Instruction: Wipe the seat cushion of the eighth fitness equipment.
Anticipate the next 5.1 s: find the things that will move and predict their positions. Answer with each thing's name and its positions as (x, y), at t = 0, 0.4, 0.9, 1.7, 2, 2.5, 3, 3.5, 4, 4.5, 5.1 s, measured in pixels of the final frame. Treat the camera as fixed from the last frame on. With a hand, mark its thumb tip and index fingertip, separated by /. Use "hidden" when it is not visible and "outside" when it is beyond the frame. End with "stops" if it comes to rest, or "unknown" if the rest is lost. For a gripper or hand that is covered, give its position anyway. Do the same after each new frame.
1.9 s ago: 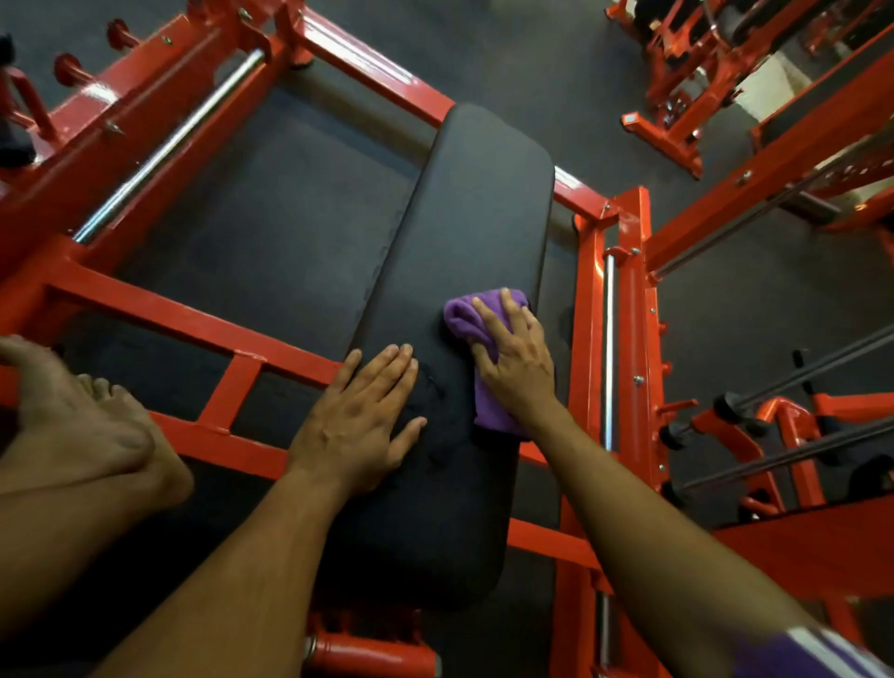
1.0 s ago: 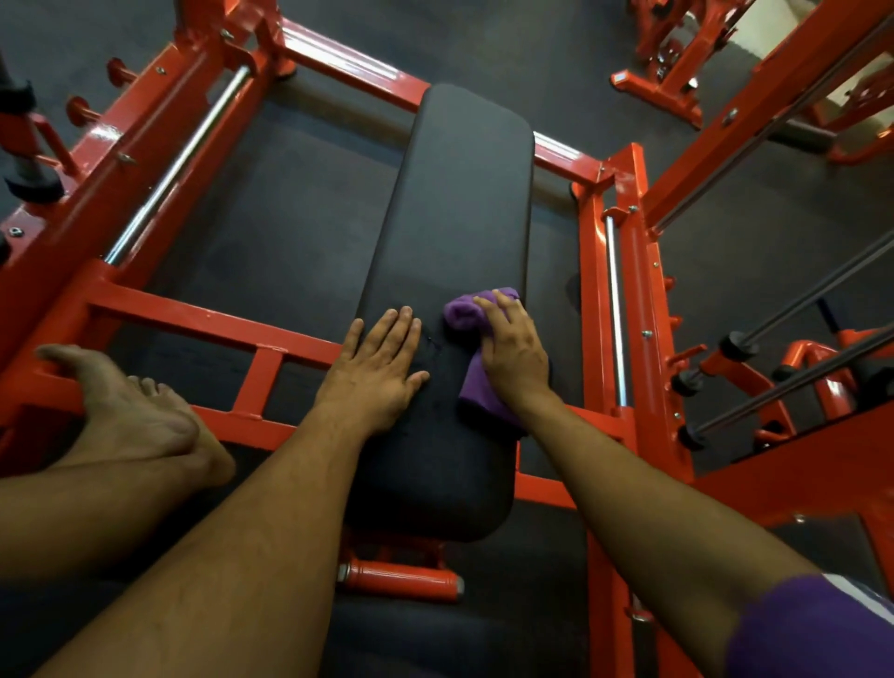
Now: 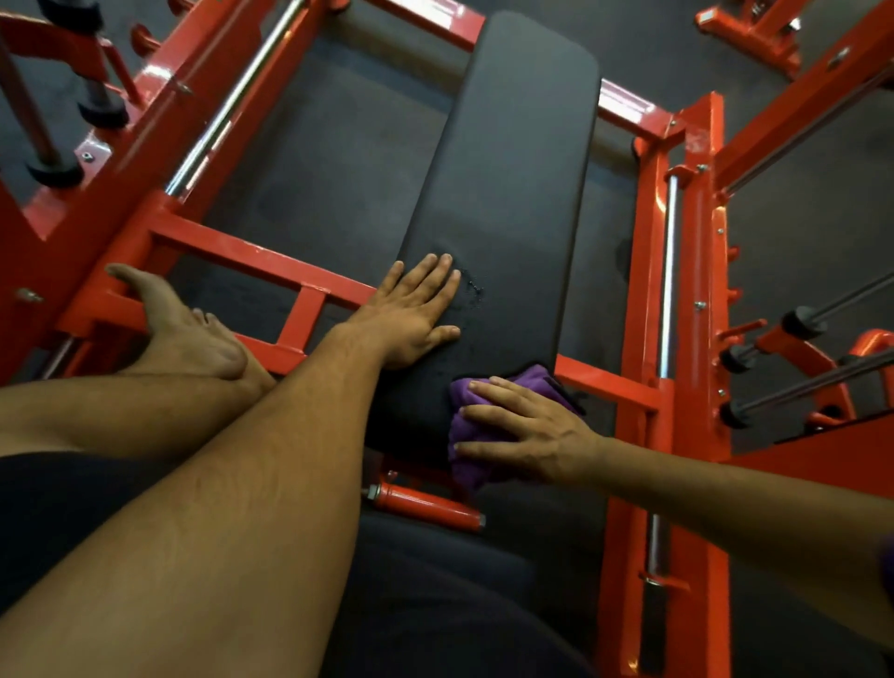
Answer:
purple cleaning cloth: (503, 419) (530, 446) (536, 454) (518, 263) (522, 255) (445, 255) (513, 284) (454, 346) (534, 336) (530, 332) (492, 380)
left hand: (457, 326)/(456, 268) (456, 324)/(456, 267) (449, 318)/(457, 264) (400, 374)/(399, 327) (393, 414)/(426, 366) (391, 417)/(428, 368) (392, 416)/(425, 365) (349, 369)/(378, 334) (408, 267)/(425, 227) (414, 284)/(441, 249) (428, 266)/(453, 231)
right hand: (500, 464)/(460, 435) (547, 478)/(495, 478) (535, 483)/(510, 478) (500, 235)/(498, 211) (503, 236)/(509, 213) (420, 248)/(404, 228) (503, 275)/(472, 254) (471, 357)/(428, 338) (530, 333)/(527, 289) (534, 335)/(535, 290) (486, 392)/(483, 338)

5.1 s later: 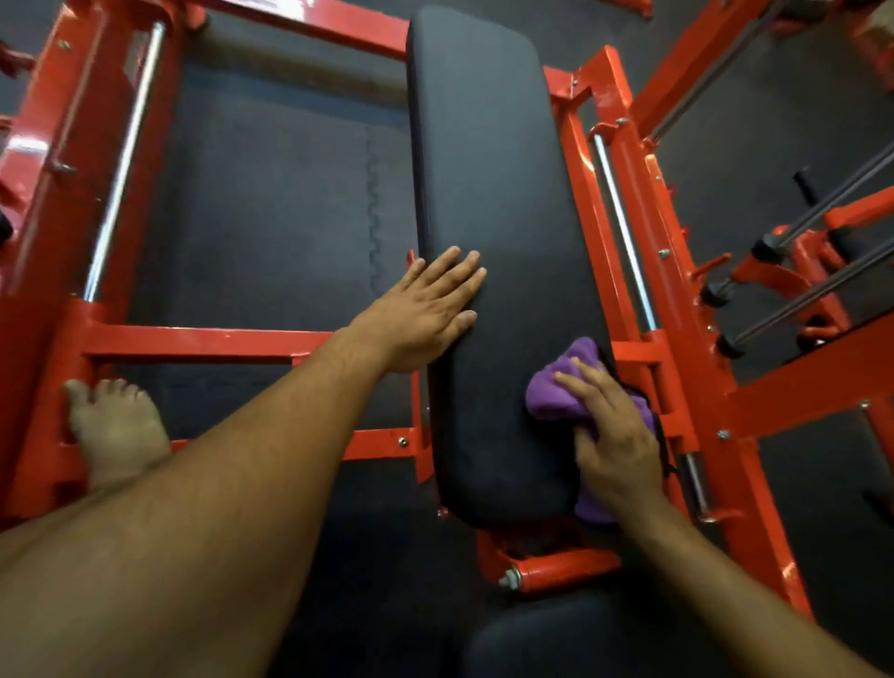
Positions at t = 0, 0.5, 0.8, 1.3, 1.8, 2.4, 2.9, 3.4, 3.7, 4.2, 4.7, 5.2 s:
purple cleaning cloth: (584, 412) (551, 481) (483, 436) (624, 482) (622, 493) (470, 435) (467, 441) (463, 448) (453, 312) (442, 333) (452, 235) (428, 195)
left hand: (468, 310)/(478, 264) (481, 328)/(487, 278) (481, 334)/(485, 282) (484, 334)/(484, 280) (474, 399)/(482, 337) outside/(600, 646) unknown
right hand: (582, 427)/(556, 370) (554, 518)/(517, 484) (459, 481)/(435, 440) (636, 529)/(596, 519) (637, 533)/(597, 520) (446, 466)/(408, 458) unknown

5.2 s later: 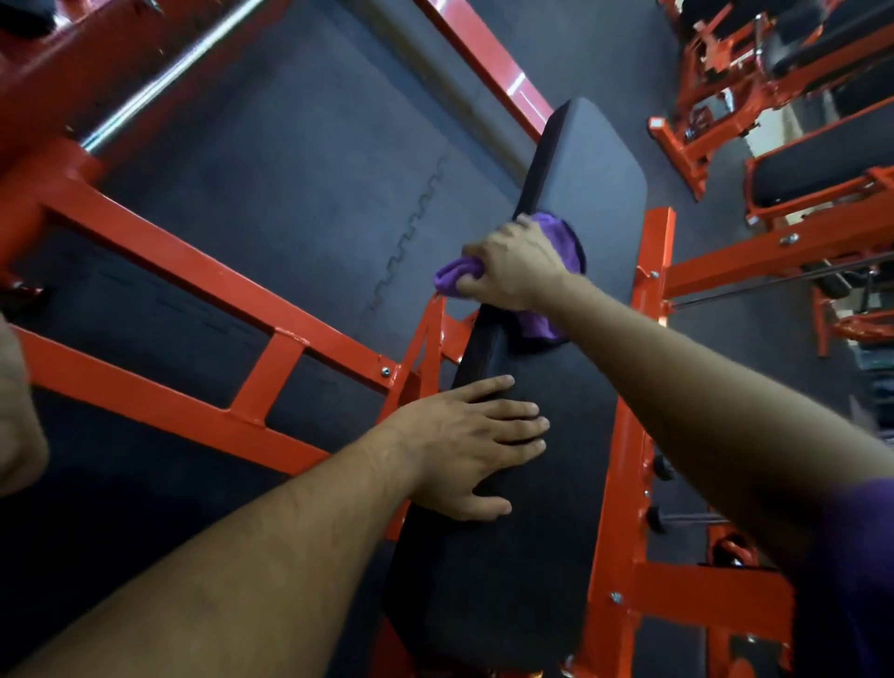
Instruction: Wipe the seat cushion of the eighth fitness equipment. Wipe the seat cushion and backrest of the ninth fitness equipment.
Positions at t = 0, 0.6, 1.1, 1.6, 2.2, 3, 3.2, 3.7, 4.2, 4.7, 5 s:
purple cleaning cloth: (524, 275) (580, 439) outside hidden hidden hidden hidden hidden hidden outside outside
left hand: (514, 497)/(548, 435) (525, 536)/(552, 462) outside/(689, 545) unknown
right hand: (455, 283)/(482, 280) (600, 423)/(589, 422) (750, 676)/(766, 668) unknown

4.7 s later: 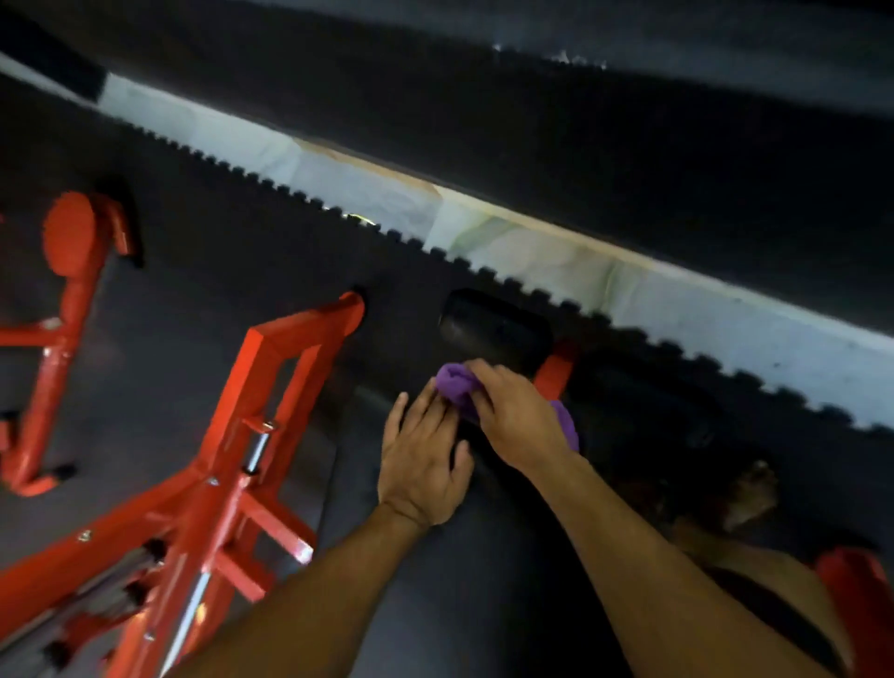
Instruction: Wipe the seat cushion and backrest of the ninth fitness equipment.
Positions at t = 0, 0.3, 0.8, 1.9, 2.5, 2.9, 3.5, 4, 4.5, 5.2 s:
purple cleaning cloth: (496, 403) (543, 388) (546, 411) (667, 386) (632, 380) (646, 354) (723, 332) (699, 312) (776, 372) (686, 420)
left hand: (463, 443)/(455, 404) (501, 426)/(507, 399) (458, 341)/(467, 303) (604, 399)/(613, 366) (579, 395)/(586, 361) (596, 361)/(613, 335) (690, 309)/(720, 269) (686, 288)/(681, 287) (603, 388)/(625, 354) (608, 371)/(622, 349)
right hand: (474, 393)/(464, 374) (557, 389)/(551, 372) (555, 411)/(548, 399) (630, 401)/(632, 363) (640, 391)/(637, 370) (654, 366)/(655, 345) (766, 333)/(752, 311) (686, 339)/(716, 317) (760, 346)/(767, 337) (670, 399)/(693, 377)

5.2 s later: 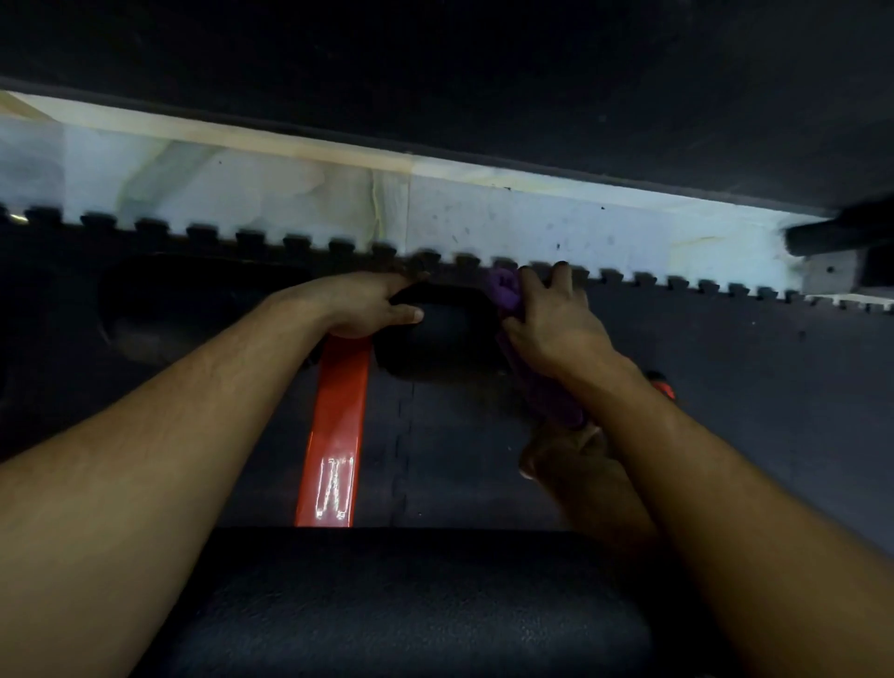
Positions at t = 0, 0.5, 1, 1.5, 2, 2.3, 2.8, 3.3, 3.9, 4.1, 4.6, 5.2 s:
purple cleaning cloth: (528, 335) (534, 340) (497, 329) (527, 320) (532, 326) (456, 306) (495, 259) (535, 313) (476, 347) (601, 350) (558, 357) (312, 264)
left hand: (418, 311)/(423, 274) (422, 339)/(419, 287) (421, 289)/(415, 285) (419, 334)/(420, 286) (400, 352)/(401, 283) (399, 353)/(395, 318) (399, 306)/(417, 272) (424, 309)/(438, 266) (415, 296)/(408, 291) (418, 281)/(421, 254) (415, 281)/(420, 250) (118, 347)/(110, 281)
right hand: (503, 316)/(515, 279) (513, 310)/(526, 279) (505, 365)/(500, 318) (516, 301)/(520, 273) (530, 301)/(530, 272) (458, 330)/(449, 279) (501, 288)/(498, 246) (549, 315)/(541, 271) (496, 388)/(461, 362) (606, 386)/(567, 356) (540, 414)/(545, 409) (316, 282)/(290, 247)

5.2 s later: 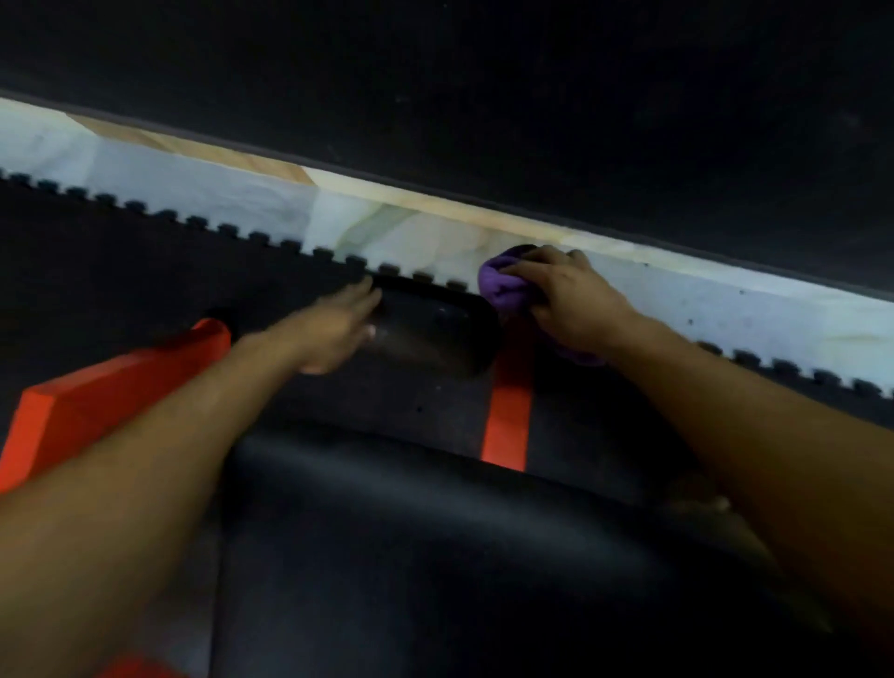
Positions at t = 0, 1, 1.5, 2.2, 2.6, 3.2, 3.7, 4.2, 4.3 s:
purple cleaning cloth: (520, 289) (417, 285) (445, 294) (451, 315) (444, 309) (437, 288) (462, 310) (453, 319) (448, 308)
left hand: (371, 329)/(372, 286) (396, 323)/(375, 277) (392, 272)/(387, 301) (383, 262)/(385, 275) (374, 272)/(385, 286) (368, 277)/(376, 298) (370, 279)/(374, 294) (382, 320)/(375, 279) (375, 339)/(366, 295)
right hand: (522, 302)/(504, 277) (404, 297)/(388, 282) (449, 332)/(431, 295) (440, 351)/(431, 305) (435, 334)/(419, 305) (397, 264)/(403, 265) (467, 309)/(450, 285) (453, 335)/(434, 306) (448, 323)/(431, 294)

